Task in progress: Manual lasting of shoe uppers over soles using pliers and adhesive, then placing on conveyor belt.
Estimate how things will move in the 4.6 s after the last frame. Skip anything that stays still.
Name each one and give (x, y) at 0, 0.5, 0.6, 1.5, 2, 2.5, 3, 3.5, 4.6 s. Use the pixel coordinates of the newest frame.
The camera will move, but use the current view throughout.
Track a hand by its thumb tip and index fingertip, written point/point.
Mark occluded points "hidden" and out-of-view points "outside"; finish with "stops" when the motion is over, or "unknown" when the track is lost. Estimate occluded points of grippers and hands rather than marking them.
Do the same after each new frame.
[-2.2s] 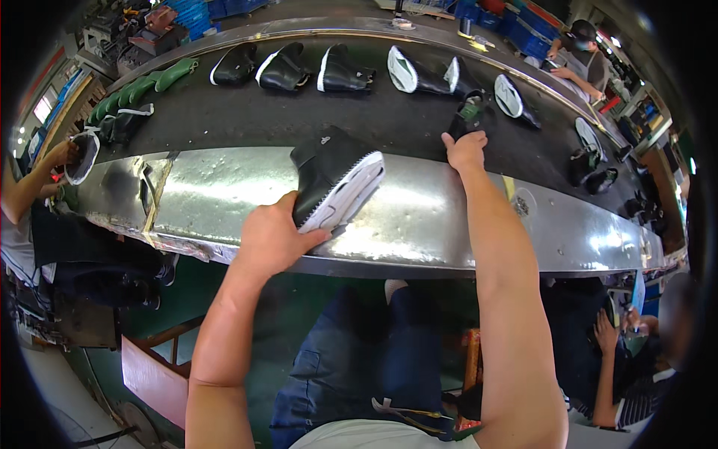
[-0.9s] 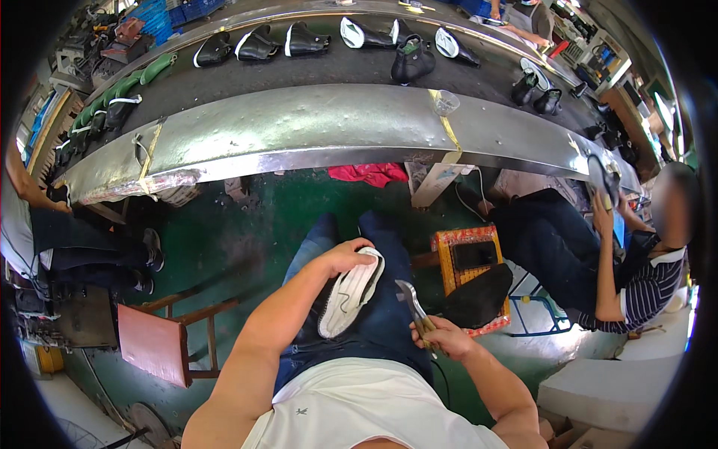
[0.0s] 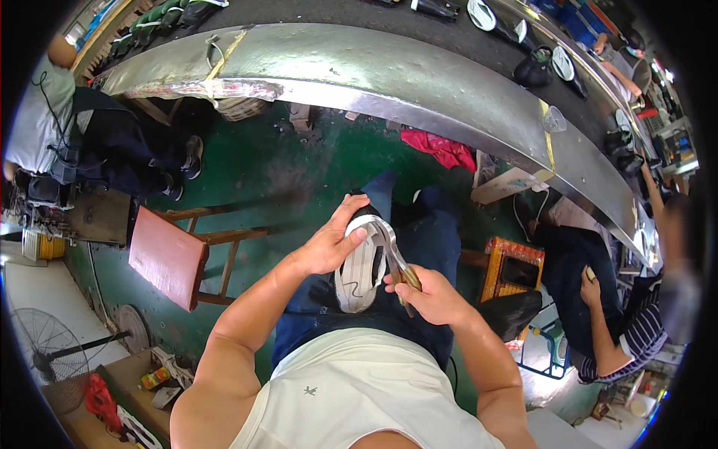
metal lasting pliers: (397, 262) (393, 261) (390, 265) (404, 245) (440, 259) (468, 297) (433, 301) (445, 288) (456, 281)
black ankle boot with white insole: (361, 260) (363, 264) (363, 265) (352, 255) (395, 264) (415, 276) (416, 270) (418, 275) (419, 268)
left hand: (365, 232)/(365, 201) (358, 236)/(372, 206) (359, 243)/(374, 211) (340, 262)/(347, 226) (379, 249)/(387, 235) (398, 296)/(404, 254) (407, 297)/(397, 252) (405, 284)/(400, 257) (408, 274)/(416, 246)
right hand: (396, 285)/(390, 284) (397, 286)/(400, 269) (401, 294)/(403, 277) (379, 280)/(400, 261) (405, 279)/(415, 270) (444, 315)/(445, 304) (431, 317)/(433, 309) (446, 309)/(453, 302) (448, 298)/(451, 300)

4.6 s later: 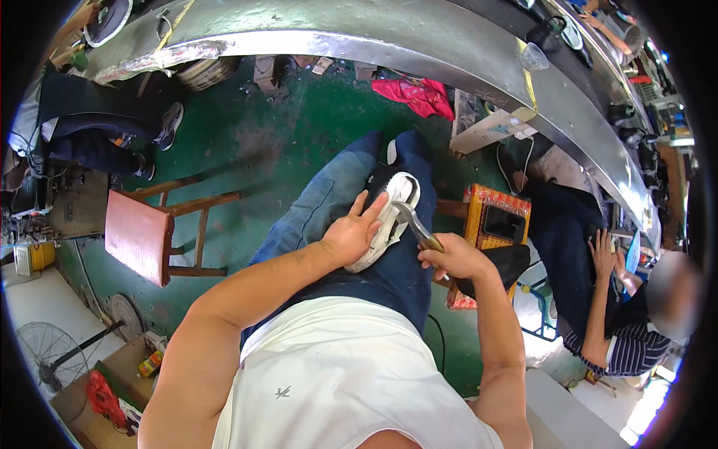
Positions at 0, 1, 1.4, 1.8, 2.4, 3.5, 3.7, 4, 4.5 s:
metal lasting pliers: (420, 230) (394, 232) (443, 257) (428, 265) (411, 249) (413, 235) (436, 238) (433, 209) (410, 233)
black ankle boot with white insole: (386, 219) (386, 216) (388, 191) (388, 229) (390, 233) (399, 221) stops
left hand: (375, 225)/(381, 195) (371, 256)/(358, 208) (384, 194)/(375, 142) (384, 198)/(386, 200) (376, 224)/(370, 206) (396, 224)/(403, 190) (400, 222)/(411, 194) (400, 230)/(411, 200) (396, 238)/(381, 191)
right hand: (421, 252)/(425, 254) (403, 252)/(408, 259) (441, 268)/(430, 269) (426, 292)/(425, 285) (419, 272)/(429, 267) (411, 251)/(411, 252) (430, 256)/(424, 260) (435, 215)/(432, 232) (416, 248)/(422, 252)

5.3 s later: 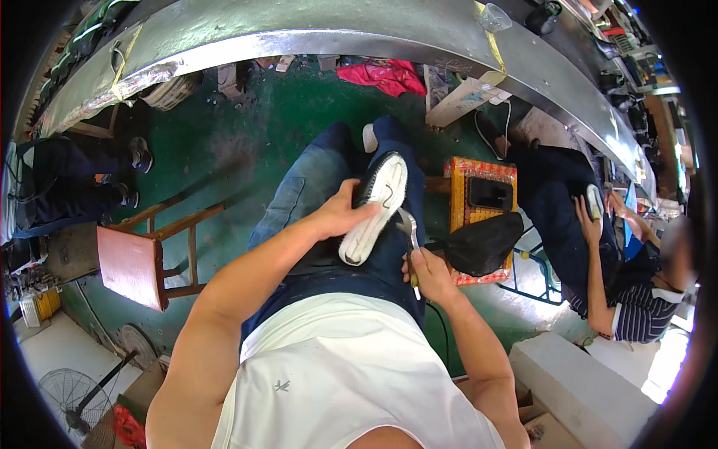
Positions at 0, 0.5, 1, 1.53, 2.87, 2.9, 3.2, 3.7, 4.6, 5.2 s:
metal lasting pliers: (412, 244) (396, 271) (400, 264) (400, 264) (400, 264) (400, 264) (400, 264) (400, 264) (378, 258) (356, 228)
black ankle boot with white insole: (372, 210) (369, 195) (366, 184) (465, 115) (546, 29) stops
black ankle boot with white insole: hidden hidden hidden outside outside outside outside (318, 22) (346, 221) (299, 229)
black ankle boot with white insole: hidden hidden hidden outside outside outside outside (202, 5) stops
left hand: (375, 213)/(360, 186) (338, 162)/(373, 174) (340, 169)/(374, 174) (417, 122)/(408, 80) outside outside outside (192, 63)/(172, 39) (381, 192)/(380, 170) (280, 198)/(280, 165)
right hand: (410, 253)/(404, 264) (388, 279)/(407, 251) (364, 232)/(391, 181) (517, 146)/(482, 117) outside outside outside (380, 9)/(389, 8) (385, 288)/(397, 266) (346, 266)/(348, 253)

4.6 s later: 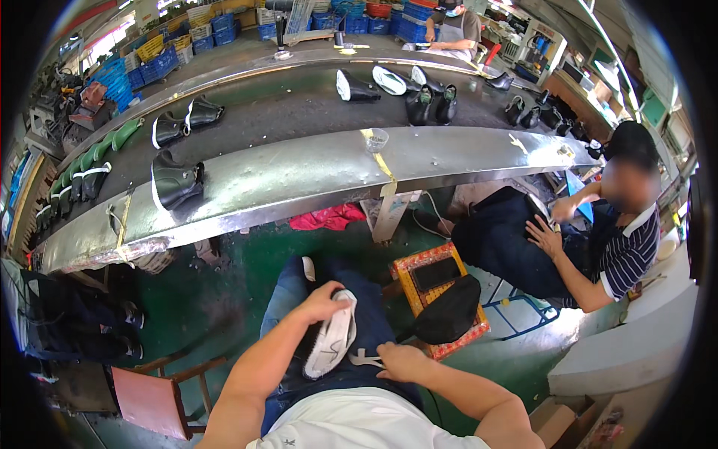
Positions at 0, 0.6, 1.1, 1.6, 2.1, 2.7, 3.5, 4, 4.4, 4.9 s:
metal lasting pliers: (375, 361) (345, 342) (311, 303) (315, 240) (346, 339) (345, 330) (354, 324) (372, 305) (402, 326) (375, 331)
black ankle boot with white insole: (330, 335) (294, 347) (293, 347) (308, 341) (298, 342) (299, 341) (300, 337) (332, 329) (348, 329) (346, 330)
left hand: (349, 305)/(344, 289) (272, 324)/(266, 302) (272, 325)/(266, 303) (291, 320)/(284, 298) (280, 319)/(275, 296) (280, 320)/(276, 298) (288, 338)/(274, 316) (324, 336)/(329, 314) (346, 355)/(324, 321) (346, 354)/(321, 327)
right hand: (380, 376)/(383, 356) (335, 362)/(336, 354) (302, 329)/(301, 310) (296, 275)/(298, 264) (332, 355)/(329, 349) (329, 341)/(328, 333) (330, 347)/(339, 335) (351, 334)/(350, 331) (390, 350)/(388, 342) (383, 347)/(387, 334)

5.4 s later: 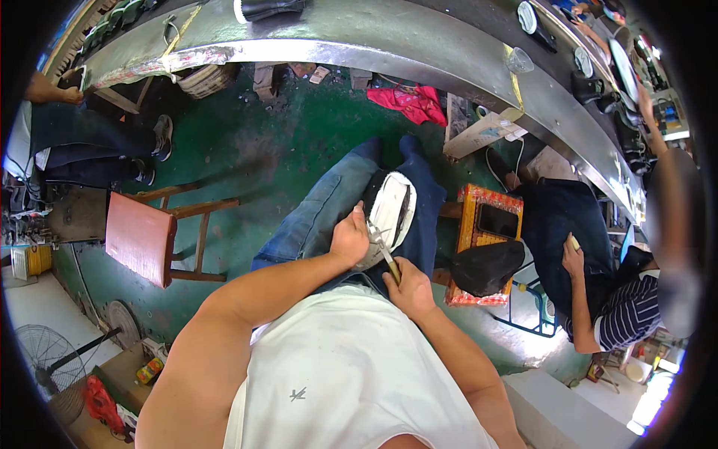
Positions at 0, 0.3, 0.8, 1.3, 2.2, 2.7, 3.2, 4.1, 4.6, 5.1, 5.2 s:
metal lasting pliers: (386, 254) (403, 241) (414, 243) (408, 217) (441, 263) (417, 266) (421, 251) (412, 237) (423, 240) (421, 206) (416, 214)
black ankle boot with white insole: (387, 219) (387, 223) (388, 228) (387, 225) (388, 205) (398, 226) (401, 227) (391, 221) (394, 220) stops
left hand: (358, 209)/(359, 205) (363, 214)/(361, 204) (377, 237)/(383, 211) (374, 242)/(376, 210) (414, 190)/(405, 158) (374, 242)/(380, 224) (381, 246)/(385, 231) (381, 231)/(371, 194) (383, 227)/(397, 200) (386, 236)/(393, 203) (386, 232)/(378, 194)
right hand: (386, 276)/(395, 262) (417, 267)/(423, 241) (426, 267)/(428, 263) (415, 236)/(422, 241) (425, 292)/(422, 281) (425, 296)/(425, 278) (441, 274)/(444, 259) (418, 261)/(419, 253) (426, 260)/(415, 265) (429, 228)/(430, 241) (427, 230)/(429, 242)

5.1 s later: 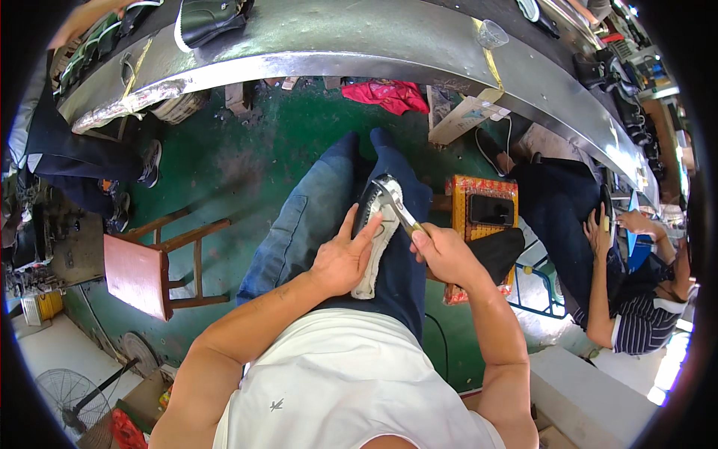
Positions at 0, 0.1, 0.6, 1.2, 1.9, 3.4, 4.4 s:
metal lasting pliers: (402, 212) (398, 221) (394, 245) (401, 272) (388, 268) (414, 262) (411, 247)
black ankle boot with white insole: (376, 233) (378, 235) (372, 235) (368, 231) (372, 228) (336, 125) outside
black ankle boot with white insole: (210, 22) (210, 22) (210, 22) (210, 22) (210, 22) (210, 22) (227, 9)
left hand: (368, 248)/(372, 212) (368, 244)/(355, 205) (366, 265)/(350, 215) (354, 269)/(338, 227) (360, 245)/(345, 213) (324, 95)/(342, 105) outside
right hand: (412, 235)/(417, 247) (410, 238)/(416, 248) (402, 269)/(409, 268) (408, 298)/(412, 293) (393, 290)/(396, 288) (419, 272)/(403, 282) (422, 248)/(402, 270)

